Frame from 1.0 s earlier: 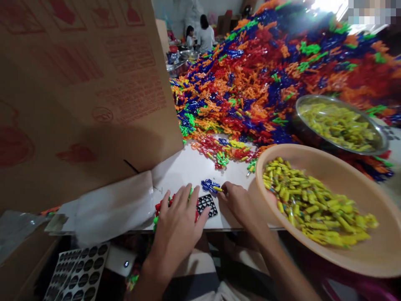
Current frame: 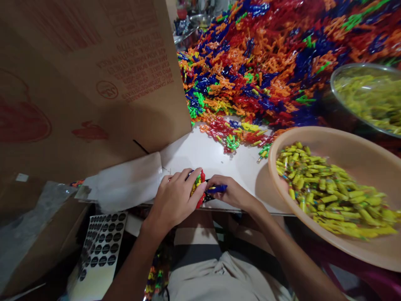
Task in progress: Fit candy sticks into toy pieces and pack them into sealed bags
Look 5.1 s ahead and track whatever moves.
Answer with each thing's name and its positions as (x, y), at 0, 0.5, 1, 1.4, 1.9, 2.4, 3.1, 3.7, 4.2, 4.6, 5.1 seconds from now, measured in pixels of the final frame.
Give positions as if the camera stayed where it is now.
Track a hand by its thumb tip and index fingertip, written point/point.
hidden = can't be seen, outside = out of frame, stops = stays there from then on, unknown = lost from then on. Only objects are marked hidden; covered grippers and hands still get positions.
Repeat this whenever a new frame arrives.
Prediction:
black holder rack filled with candy toys: (194, 189) (195, 188) (196, 189) (195, 184) (194, 194) (193, 192) (195, 190) (199, 189) (197, 189) (205, 189) (203, 192)
blue toy with candy stick: (216, 189) (214, 180) (209, 185) (203, 182) (205, 186) (204, 185) (202, 194) (201, 194) (204, 191) hidden hidden
green toy with candy stick: (231, 143) (231, 143) (231, 143) (231, 143) (231, 143) (231, 143) (231, 143) (228, 144) (215, 151) (223, 152) (231, 178)
left hand: (201, 183)/(202, 170) (197, 182)/(202, 171) (201, 182)/(203, 171) (207, 180)/(206, 176) (197, 205)/(203, 184) (191, 194)/(200, 185) (204, 200)/(205, 188) (198, 192)/(206, 191) (195, 206)/(196, 173) (207, 197)/(200, 172) (197, 205)/(180, 173)
right hand: (212, 194)/(206, 192) (209, 193)/(206, 182) (211, 193)/(205, 176) (206, 194)/(204, 174) (208, 194)/(202, 180) (207, 207)/(205, 202) (207, 204)/(202, 204) (235, 140)/(225, 137) (229, 155)/(229, 156) (228, 165)/(231, 161) (233, 192)/(235, 192)

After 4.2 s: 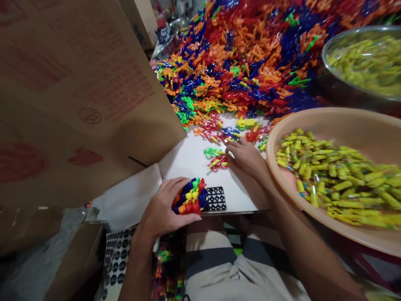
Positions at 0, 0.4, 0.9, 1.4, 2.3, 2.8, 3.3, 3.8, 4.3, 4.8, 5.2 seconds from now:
green toy with candy stick: (212, 153) (220, 153) (231, 179) (244, 198) (223, 199) (219, 201) hidden hidden hidden hidden hidden
red toy with candy stick: (216, 165) (216, 165) (216, 165) (216, 165) (216, 165) (217, 167) (230, 187) (233, 186) (223, 188) (216, 190) hidden
left hand: (197, 215)/(192, 181) (207, 204)/(197, 179) (197, 215)/(176, 183) (199, 216)/(187, 196) (196, 219)/(190, 193) (196, 228)/(169, 190) (212, 186)/(213, 175) (216, 198)/(207, 176) (209, 196)/(210, 180) (219, 194)/(211, 182) (214, 189)/(221, 185)
right hand: (227, 154)/(227, 156) (227, 166)/(230, 160) (236, 193)/(239, 193) (224, 202)/(225, 202) (226, 203)/(227, 208) (231, 175)/(229, 178) (231, 203)/(238, 210) (222, 194)/(225, 204) (219, 194)/(215, 195) (219, 195)/(216, 199) (235, 190)/(242, 190)

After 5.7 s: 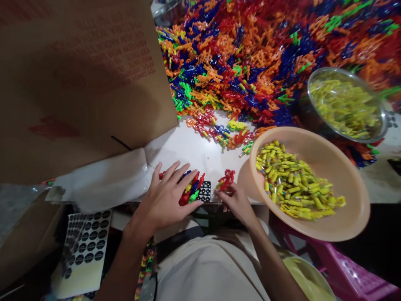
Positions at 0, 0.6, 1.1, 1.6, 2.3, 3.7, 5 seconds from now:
black holder rack filled with candy toys: (186, 188) (184, 189) (181, 185) (180, 187) (178, 186) (179, 185) (170, 186)
red toy with candy stick: (226, 181) (203, 190) (202, 183) (200, 178) hidden hidden hidden
bunch of colorful candy toys: (230, 135) (230, 135) (230, 135) (230, 135) (218, 150) (210, 155) (214, 154)
green toy with candy stick: (247, 149) (247, 149) (247, 149) (247, 149) (237, 153) hidden (238, 166)
left hand: (200, 198)/(198, 173) (201, 202)/(199, 174) (205, 186)/(202, 174) (203, 187)/(206, 183) (202, 186)/(204, 185) (203, 184)/(203, 185) (185, 176)/(186, 169)
right hand: (213, 187)/(215, 191) (202, 193)/(202, 197) (201, 193)/(198, 196) (205, 192)/(201, 193) (208, 149)/(217, 141) (205, 144)/(208, 139) (211, 195)/(209, 198)

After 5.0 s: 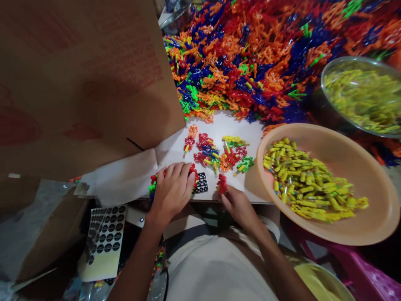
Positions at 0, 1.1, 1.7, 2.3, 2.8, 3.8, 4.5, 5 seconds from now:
red toy with candy stick: (222, 184) (194, 179) (195, 183) (194, 187) (195, 184) hidden hidden hidden
green toy with candy stick: (244, 165) (244, 165) (236, 181) (233, 186) (206, 180) hidden hidden hidden
red toy with candy stick: (201, 158) (201, 158) (201, 158) (201, 158) (201, 158) (206, 165) (206, 188) (199, 188)
left hand: (192, 174)/(193, 167) (195, 180)/(194, 165) (198, 193)/(194, 170) (184, 200)/(178, 170) (199, 190)/(199, 172) (205, 194)/(207, 174) (208, 203)/(206, 173) (209, 193)/(206, 175)
right hand: (218, 193)/(217, 197) (233, 175)/(239, 178) (240, 193)/(240, 190) (216, 190)/(217, 193) (205, 185)/(200, 184) (211, 175)/(211, 172) (205, 191)/(204, 196) (202, 190)/(201, 194)

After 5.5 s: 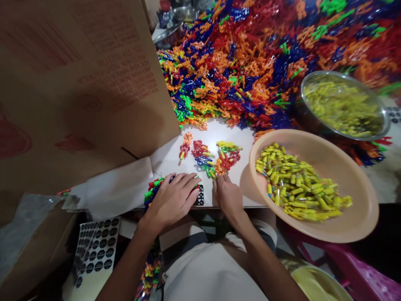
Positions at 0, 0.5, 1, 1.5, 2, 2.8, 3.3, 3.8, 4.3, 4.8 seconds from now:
black holder rack filled with candy toys: (174, 191) (175, 191) (176, 192) (175, 191) (176, 193) (174, 191) (173, 194) (175, 195) (185, 194) (199, 195)
green toy with candy stick: (211, 171) (214, 202) (206, 200) (199, 208) (198, 198) (197, 196) (196, 200) (198, 201) (207, 199) (223, 198)
blue toy with candy stick: (203, 161) (203, 161) (203, 161) (203, 161) (203, 161) (211, 174) (213, 178) (209, 178) (207, 182) (213, 179)
left hand: (198, 189)/(202, 181) (197, 188)/(201, 181) (195, 187)/(201, 181) (196, 188)/(202, 181) (202, 197)/(202, 181) (201, 197)/(200, 178) (149, 209)/(145, 170) (169, 215)/(153, 181) (177, 214)/(156, 182) unknown
right hand: (215, 182)/(217, 182) (226, 206)/(224, 205) (201, 204)/(197, 205) (202, 207)/(198, 211) (208, 188)/(206, 189) (206, 186)/(209, 183) (206, 188)/(209, 193) (203, 185)/(207, 189) (205, 191)/(213, 195) (209, 192)/(216, 192)

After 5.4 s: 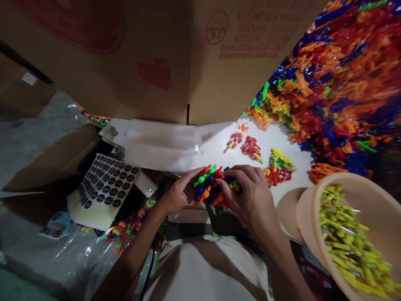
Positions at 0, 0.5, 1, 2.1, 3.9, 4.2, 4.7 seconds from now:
right hand: (219, 179)/(221, 175) (221, 182)/(216, 184) (220, 180)/(216, 179) (221, 189)/(216, 189) (225, 189)/(219, 187) (226, 192)/(216, 189) (223, 194)/(215, 195)

